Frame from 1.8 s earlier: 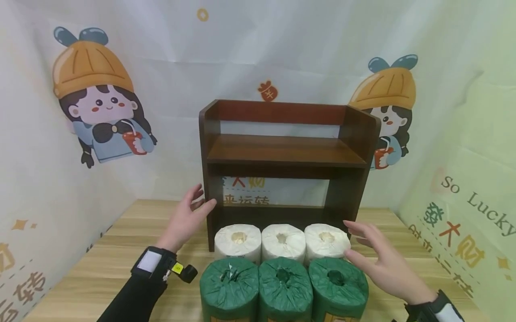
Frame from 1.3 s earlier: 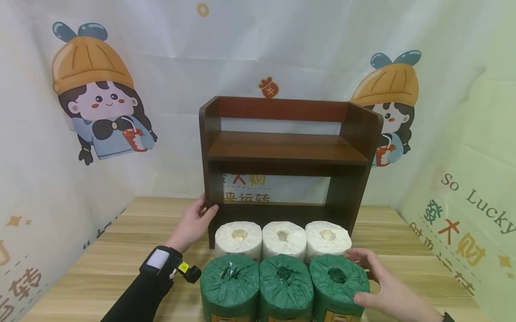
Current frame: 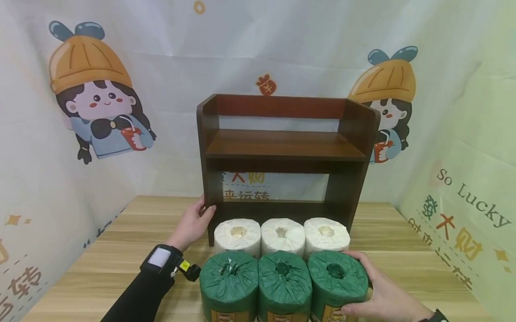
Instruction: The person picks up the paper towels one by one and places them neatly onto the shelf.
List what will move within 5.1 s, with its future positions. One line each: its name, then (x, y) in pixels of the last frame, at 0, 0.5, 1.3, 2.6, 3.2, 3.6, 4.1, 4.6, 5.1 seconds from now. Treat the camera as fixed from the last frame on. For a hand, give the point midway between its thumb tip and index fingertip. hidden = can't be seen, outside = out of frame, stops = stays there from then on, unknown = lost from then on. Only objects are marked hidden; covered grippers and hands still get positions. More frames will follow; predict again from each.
green wrapped paper roll: (338, 289) (340, 289) (345, 284) (347, 221) (346, 179) (343, 149) (342, 137) (341, 133) (339, 130)
right hand: (328, 269) (330, 267) (338, 261) (341, 204) (341, 164) (340, 135) (340, 123) (342, 122) (328, 132)

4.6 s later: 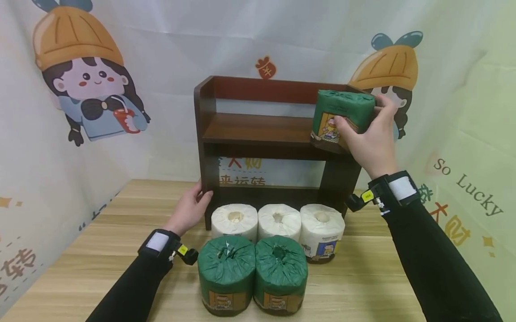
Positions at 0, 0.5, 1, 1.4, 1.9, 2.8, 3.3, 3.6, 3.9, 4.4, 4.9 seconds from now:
green wrapped paper roll: (342, 122) (340, 118) (337, 114) stops
right hand: (343, 110) (328, 120) (330, 116) (328, 114) (328, 113) (309, 176) (288, 242) (284, 253) (279, 260) stops

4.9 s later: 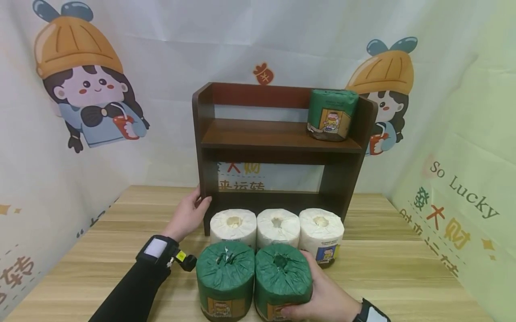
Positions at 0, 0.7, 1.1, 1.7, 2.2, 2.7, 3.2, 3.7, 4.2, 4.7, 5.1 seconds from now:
green wrapped paper roll: (283, 283) (288, 281) (290, 280) (295, 258) (297, 221) (294, 187) (296, 150) (297, 128) (296, 124) (293, 119) (292, 116)
right hand: (278, 269) (282, 264) (283, 261) (287, 242) (289, 207) (287, 178) (289, 144) (290, 123) (297, 120) (296, 118) (293, 126)

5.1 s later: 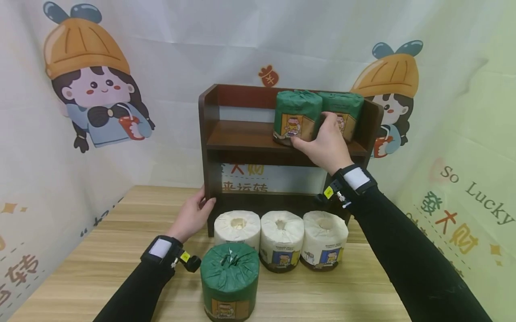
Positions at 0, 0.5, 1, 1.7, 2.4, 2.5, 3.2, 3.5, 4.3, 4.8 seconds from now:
right hand: (298, 127) (298, 128) (297, 131) (303, 150) (267, 219) (260, 230) (239, 265) (235, 269) (236, 271) (237, 273)

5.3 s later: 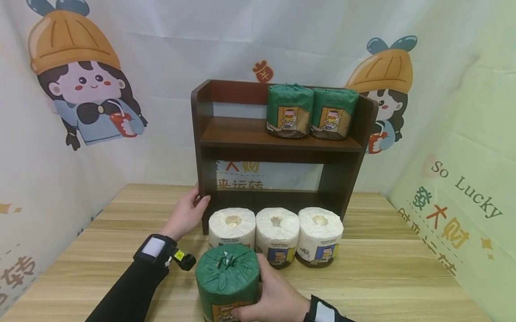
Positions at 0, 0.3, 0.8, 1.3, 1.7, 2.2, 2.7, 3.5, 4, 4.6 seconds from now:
green wrapped paper roll: (227, 286) (229, 284) (233, 278) (236, 257) (236, 230) (234, 189) (235, 156) (244, 125) (242, 119) (240, 113)
right hand: (232, 273) (233, 271) (237, 260) (241, 245) (241, 219) (241, 183) (243, 152) (253, 122) (251, 121) (247, 125)

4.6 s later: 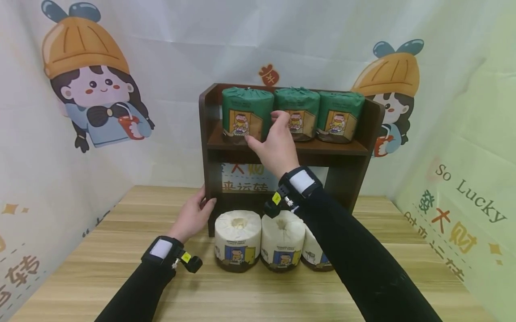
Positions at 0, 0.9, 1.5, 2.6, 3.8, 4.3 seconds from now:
left hand: (213, 187) (214, 188) (213, 188) (218, 188) (229, 220) (228, 227)
right hand: (254, 128) (252, 127) (252, 130) (291, 152) (338, 188) (338, 189)

